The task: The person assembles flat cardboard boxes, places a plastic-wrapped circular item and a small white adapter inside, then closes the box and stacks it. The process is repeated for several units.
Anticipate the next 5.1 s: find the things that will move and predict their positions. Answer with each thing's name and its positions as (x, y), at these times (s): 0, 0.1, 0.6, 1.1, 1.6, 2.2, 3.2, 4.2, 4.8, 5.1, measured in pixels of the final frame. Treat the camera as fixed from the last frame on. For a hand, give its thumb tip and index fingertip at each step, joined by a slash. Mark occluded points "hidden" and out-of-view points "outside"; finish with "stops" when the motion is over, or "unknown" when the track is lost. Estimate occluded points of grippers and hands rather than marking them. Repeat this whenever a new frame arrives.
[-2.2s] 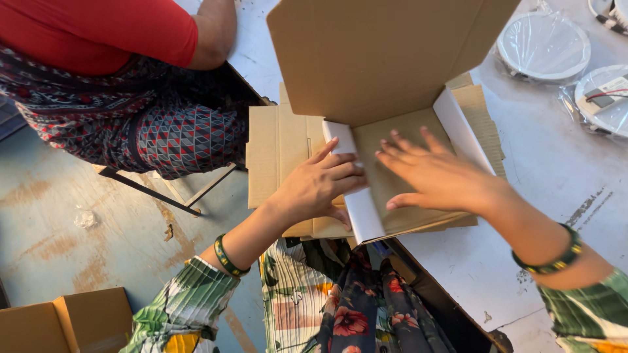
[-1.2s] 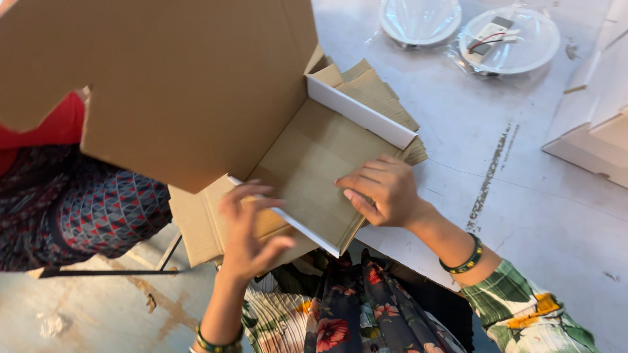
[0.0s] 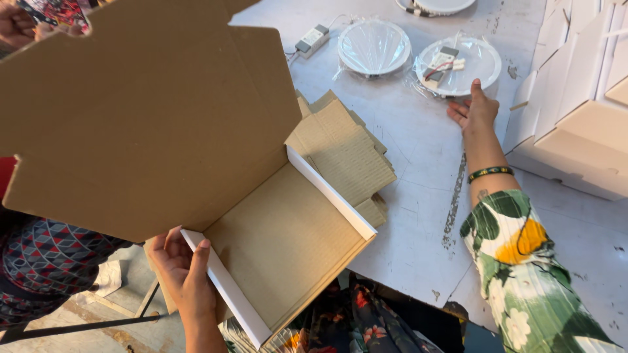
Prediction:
white and brown cardboard box: (240, 201) (242, 199) (246, 195) (247, 190) (254, 199) (224, 194) (221, 194) (221, 194) (237, 180) (240, 169)
plastic-wrapped round light: (458, 67) (458, 67) (445, 68) (495, 43) (346, 143) (278, 242) (246, 247) (246, 240) (246, 245) (230, 254)
small white wired adapter: (441, 67) (439, 66) (424, 59) (486, 61) (386, 189) hidden (354, 261) (420, 138) (337, 154) (304, 161)
left hand: (205, 244)/(169, 226) (204, 243)/(170, 225) (208, 239)/(178, 222) (212, 232)/(181, 215) (204, 224)/(189, 210) (183, 245)/(136, 237) (296, 257)/(274, 227) (310, 269)/(293, 239) (310, 267)/(301, 261) (305, 267)/(296, 242)
right hand: (475, 69)/(469, 86) (467, 62)/(467, 76) (457, 63)/(457, 66) (462, 80)/(457, 66) (374, 161)/(374, 137) (331, 203)/(296, 176) (385, 271)/(364, 238) (435, 130)/(447, 109) (264, 171)/(251, 148) (300, 150)/(294, 130)

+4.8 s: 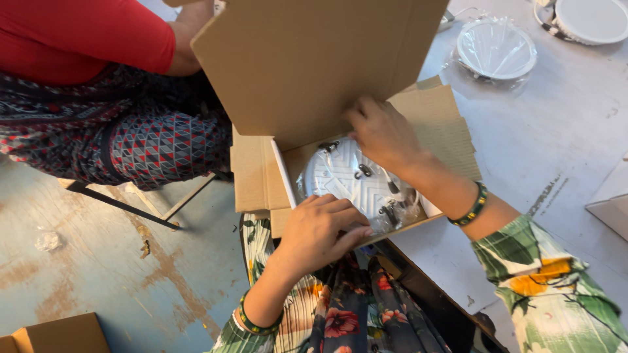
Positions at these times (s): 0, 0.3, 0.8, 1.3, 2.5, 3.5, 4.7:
white and brown cardboard box: (332, 132) (334, 124) (325, 119) (313, 134) (306, 133) (305, 141) (350, 119)
plastic-wrapped round light: (355, 184) (354, 183) (361, 203) stops
small white wired adapter: (426, 145) (388, 140) (376, 139) (343, 162) (325, 158) stops
left hand: (368, 234)/(359, 226) (369, 231)/(365, 207) (350, 161)/(344, 121) (300, 161)/(283, 174) (319, 168)/(312, 149) (214, 163)/(207, 160) (280, 65)/(279, 58)
right hand: (348, 135)/(346, 110) (398, 126)/(398, 107) (392, 167)/(392, 134) (395, 159)/(390, 142) (393, 159)/(387, 148) (395, 162)/(389, 152) (420, 24)/(427, 9)

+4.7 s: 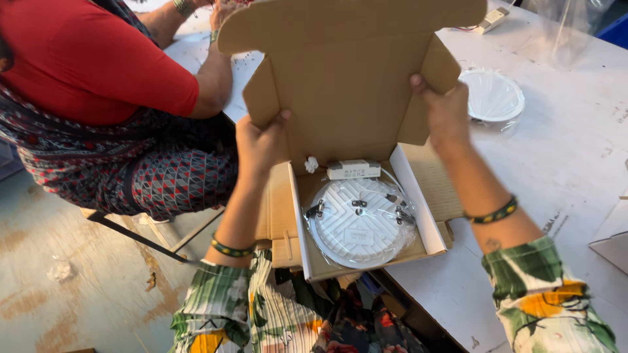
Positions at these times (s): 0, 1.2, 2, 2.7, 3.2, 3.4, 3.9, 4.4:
white and brown cardboard box: (351, 157) (365, 225) (365, 215) (364, 220) (362, 222) (361, 220) stops
left hand: (288, 110)/(287, 104) (328, 336)/(328, 268) (328, 319)/(322, 268) (303, 305)/(289, 288) (300, 293)/(297, 280) (302, 293)/(297, 279) (304, 298)/(289, 271) (308, 302)/(291, 229)
right hand: (410, 76)/(417, 64) (435, 325)/(420, 243) (422, 304)/(428, 242) (455, 281)/(447, 255) (446, 288)/(446, 256) (440, 288)/(443, 253) (431, 291)/(443, 251) (432, 295)/(418, 237)

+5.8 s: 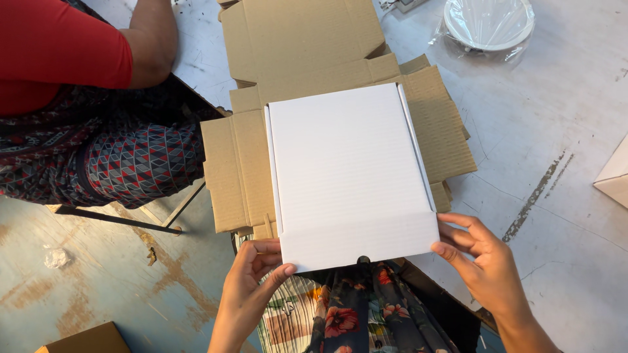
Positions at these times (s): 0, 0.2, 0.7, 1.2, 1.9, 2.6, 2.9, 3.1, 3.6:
white and brown cardboard box: (349, 178) (350, 178) (352, 183) (351, 178) (368, 109) (367, 109) (358, 114) (356, 115) (325, 134)
left hand: (293, 264)/(281, 246) (298, 268)/(268, 231) (302, 282)/(296, 211) (313, 271)/(292, 209) (266, 101)/(272, 63) (329, 135)/(289, 67) (345, 124)/(335, 31) (333, 145)/(325, 52) (307, 156)/(303, 78)
right hand: (435, 245)/(439, 217) (435, 253)/(451, 195) (432, 264)/(407, 201) (422, 245)/(413, 187) (497, 50)/(477, 28) (421, 130)/(401, 34) (386, 125)/(353, 53) (387, 135)/(354, 52) (366, 148)/(338, 63)

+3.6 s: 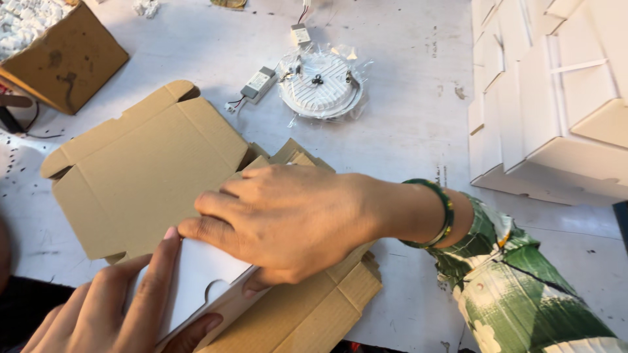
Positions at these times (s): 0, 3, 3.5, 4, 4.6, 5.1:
left hand: (207, 305)/(163, 231) (261, 311)/(260, 295) (261, 308)/(258, 292) (262, 310)/(257, 294) outside outside

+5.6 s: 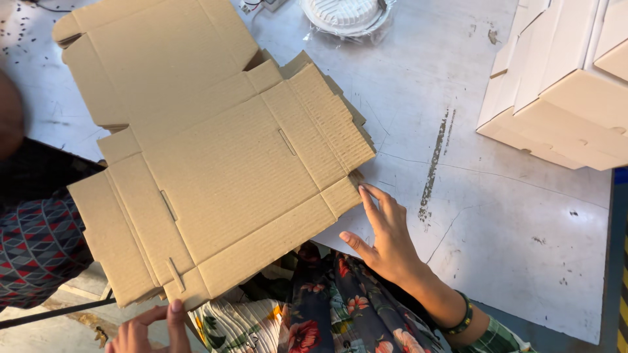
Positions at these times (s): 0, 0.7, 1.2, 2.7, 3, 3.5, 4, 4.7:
brown cardboard box blank: (211, 157) (216, 147) (224, 154) (237, 152) (238, 149) (241, 137) (242, 131) (236, 123)
left hand: (179, 303)/(162, 318) (223, 288)/(196, 292) (273, 273)/(261, 264) (269, 286)/(250, 253) (261, 276)/(247, 251) (236, 211)/(219, 197) (206, 178)/(178, 156) (98, 85)/(130, 90)
right hand: (341, 236)/(364, 187) (373, 190)/(382, 184) (337, 232)/(348, 214) (338, 247)/(340, 210) (333, 234)/(333, 208) (309, 175)/(309, 163) (313, 131)/(306, 111) (279, 34)/(284, 27)

